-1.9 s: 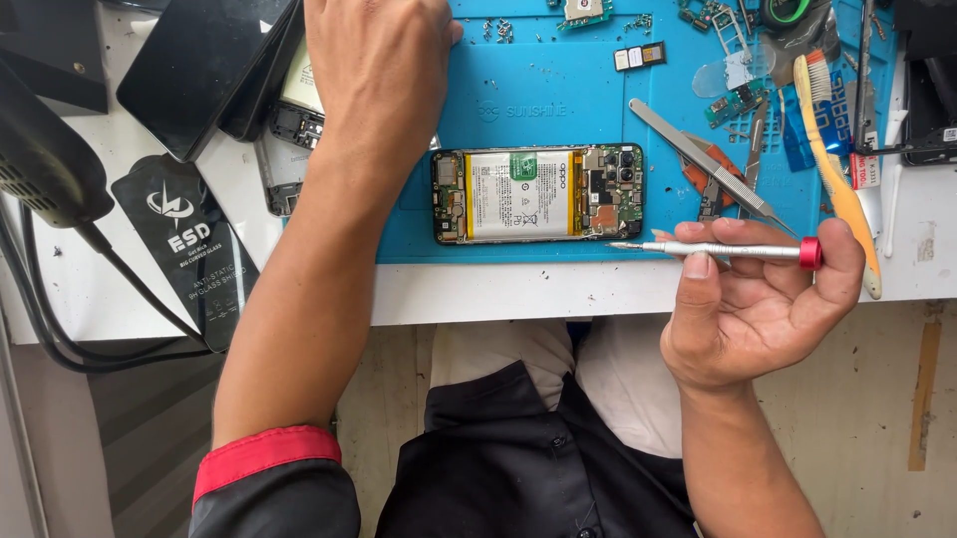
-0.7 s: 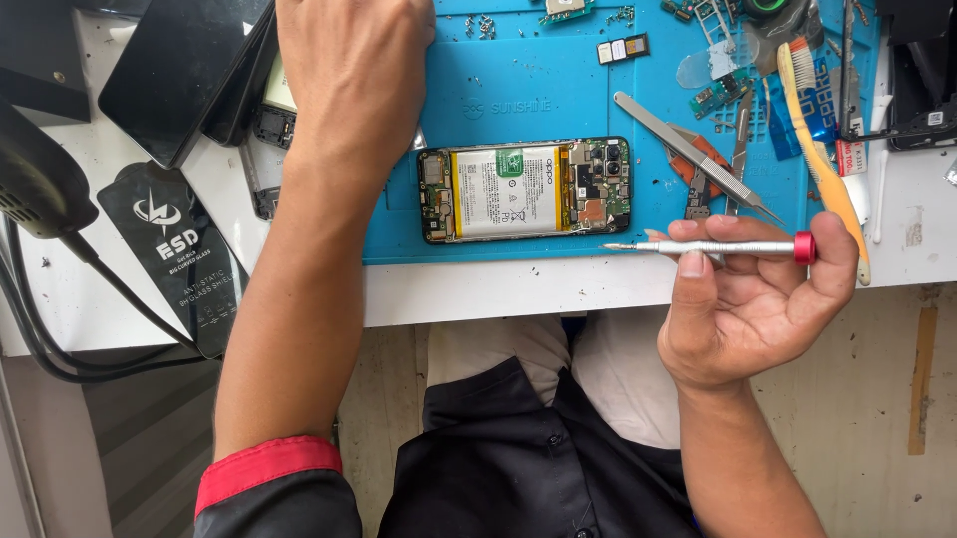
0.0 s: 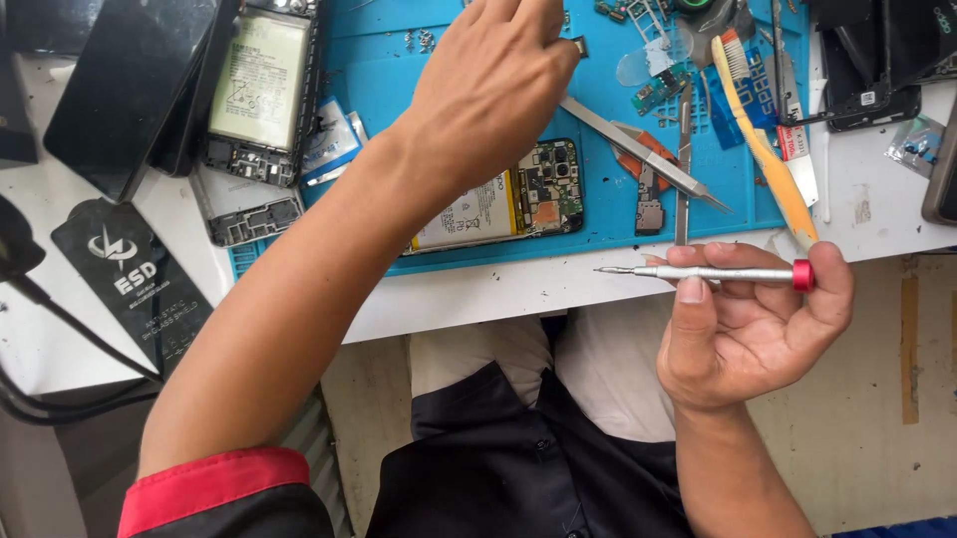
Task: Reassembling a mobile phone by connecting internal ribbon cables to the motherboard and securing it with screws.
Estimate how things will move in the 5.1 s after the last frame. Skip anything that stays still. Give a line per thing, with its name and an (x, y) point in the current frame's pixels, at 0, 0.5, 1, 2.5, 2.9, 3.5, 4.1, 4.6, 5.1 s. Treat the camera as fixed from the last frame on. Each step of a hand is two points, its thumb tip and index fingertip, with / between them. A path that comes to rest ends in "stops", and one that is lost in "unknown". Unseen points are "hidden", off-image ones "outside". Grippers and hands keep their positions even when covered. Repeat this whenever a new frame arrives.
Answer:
silver screwdriver with red cap: (713, 273) (708, 270) (716, 276) (678, 132) (669, 126) (622, 114) (628, 104) stops
left hand: (540, 64)/(536, 73) (550, 71)/(538, 86) (584, 101)/(573, 93) (531, 181)/(494, 155) (533, 180)/(495, 153) (529, 179)/(498, 152) (529, 179)/(503, 150) stops
right hand: (703, 281)/(821, 250) (696, 276)/(809, 240) (702, 282)/(820, 250) (667, 141)/(782, 73) (659, 132)/(773, 67) (597, 116)/(662, 55) (608, 114)/(675, 38) (609, 102)/(681, 40) (612, 114)/(676, 37)

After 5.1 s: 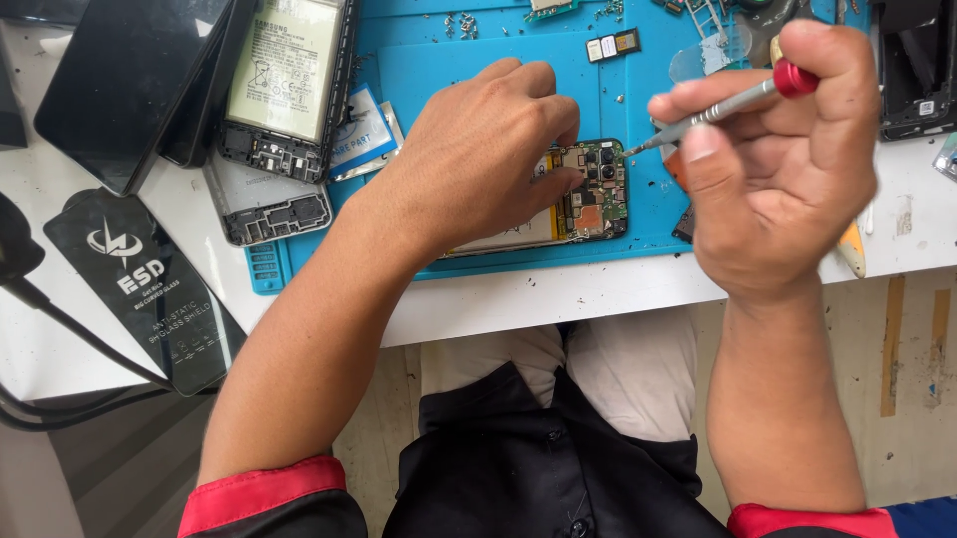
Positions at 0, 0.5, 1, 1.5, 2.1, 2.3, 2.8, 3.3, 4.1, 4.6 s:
silver screwdriver with red cap: (721, 111) (730, 107) (732, 110) (732, 116) (739, 119) (751, 121) (775, 127) (778, 138) (904, 144) (794, 172)
left hand: (573, 183)/(553, 146) (568, 180)/(551, 145) (569, 180)/(550, 145) (570, 181)/(551, 147) (568, 178)/(546, 152) (580, 169)/(560, 142) (611, 152)/(599, 154) (573, 75)/(570, 94) (597, 92)/(576, 106) (564, 163)/(573, 119)
right hand: (694, 121)/(786, 41) (672, 119)/(798, 37) (696, 122)/(818, 31) (683, 116)/(841, 31) (703, 123)/(864, 42) (717, 123)/(892, 47) (728, 119)/(880, 64) (750, 126)/(854, 95) (872, 137)/(935, 110) (791, 187)/(806, 143)

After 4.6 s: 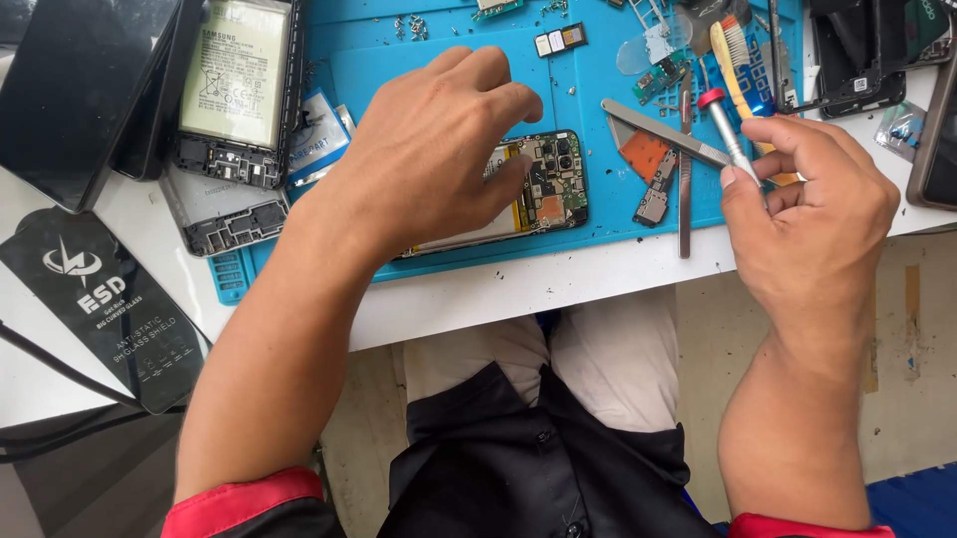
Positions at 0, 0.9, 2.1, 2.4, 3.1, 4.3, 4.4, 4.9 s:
silver screwdriver with red cap: (734, 149) (695, 127) stops
opened Oppo phone with exposed battery and motherboard: (481, 196) (481, 196) (484, 183) (487, 180) (556, 159) (559, 180) stops
left hand: (520, 157)/(526, 114) (485, 181)/(513, 123) (492, 236)/(486, 153) (497, 240)/(488, 149) (586, 152)/(527, 123) (576, 179)/(548, 156) (575, 181)/(547, 153) (579, 195)/(549, 160)
right hand: (740, 167)/(748, 124) (708, 190)/(743, 132) (607, 232)/(612, 184) (606, 231)/(613, 179) (559, 233)/(589, 160) (593, 217)/(619, 163) (594, 215)/(614, 164) (619, 184)/(630, 178)

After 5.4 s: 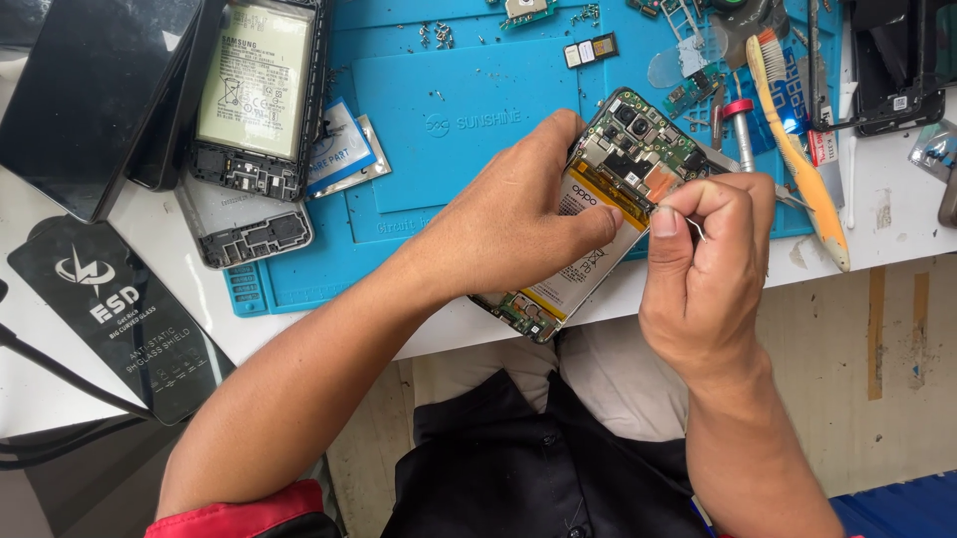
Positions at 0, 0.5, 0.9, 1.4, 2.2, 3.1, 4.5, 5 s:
opened Oppo phone with exposed battery and motherboard: (589, 214) (606, 225) (603, 227) (600, 232) (585, 238) (569, 227) (568, 220) (560, 215)
left hand: (614, 213)/(584, 182) (660, 227)/(607, 190) (659, 237)/(607, 196) (652, 244)/(609, 199) (602, 260)/(597, 196) (596, 243)/(580, 188) (596, 231)/(576, 181) (585, 223)/(565, 173)
right hand: (673, 210)/(673, 207) (681, 247)/(687, 239) (695, 280)/(688, 255) (665, 228)/(687, 147) (655, 246)/(680, 145) (636, 227)/(644, 120) (660, 198)/(645, 117) (652, 189)/(630, 116)

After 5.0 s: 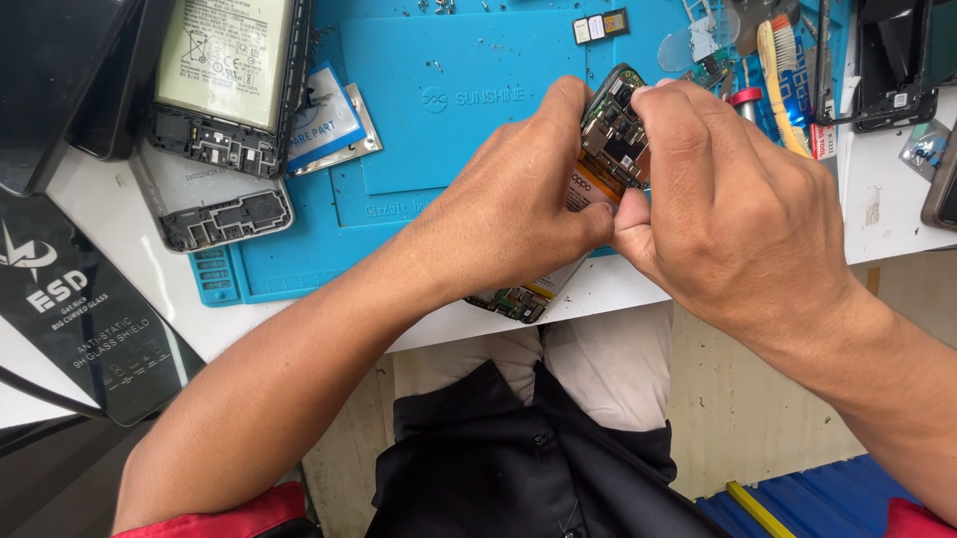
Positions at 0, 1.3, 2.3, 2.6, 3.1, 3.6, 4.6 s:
opened Oppo phone with exposed battery and motherboard: (571, 202) (581, 199) (585, 200) (584, 202) (583, 205) (581, 207) (559, 248)
left hand: (598, 211)/(578, 157) (594, 216)/(577, 160) (602, 220)/(580, 165) (603, 224)/(581, 168) (602, 225)/(580, 169) (602, 227)/(577, 170) (595, 268)/(578, 207)
right hand: (668, 177)/(656, 96) (660, 158)/(699, 102) (656, 173)/(731, 122) (655, 173)/(726, 129) (655, 179)/(725, 130) (655, 182)/(714, 128) (654, 173)/(668, 148)

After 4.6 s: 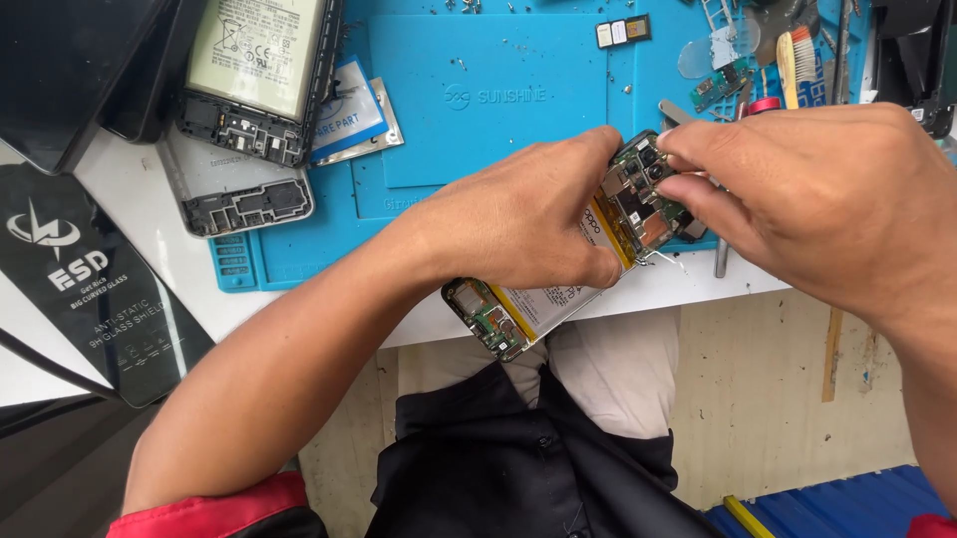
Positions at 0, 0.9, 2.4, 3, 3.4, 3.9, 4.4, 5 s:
opened Oppo phone with exposed battery and motherboard: (571, 248) (567, 250) (588, 219) (584, 224) (582, 230) (574, 233) (567, 227) (567, 233)
left hand: (607, 269)/(592, 208) (601, 271)/(584, 210) (625, 237)/(601, 178) (624, 245)/(597, 187) (623, 252)/(600, 191) (606, 254)/(593, 194) (591, 240)/(582, 197) (591, 245)/(582, 197)
right hand: (669, 177)/(684, 153) (679, 162)/(670, 198) (691, 214)/(704, 155) (663, 208)/(690, 150) (663, 226)/(667, 149) (655, 230)/(670, 142) (629, 229)/(663, 122) (633, 225)/(653, 126)

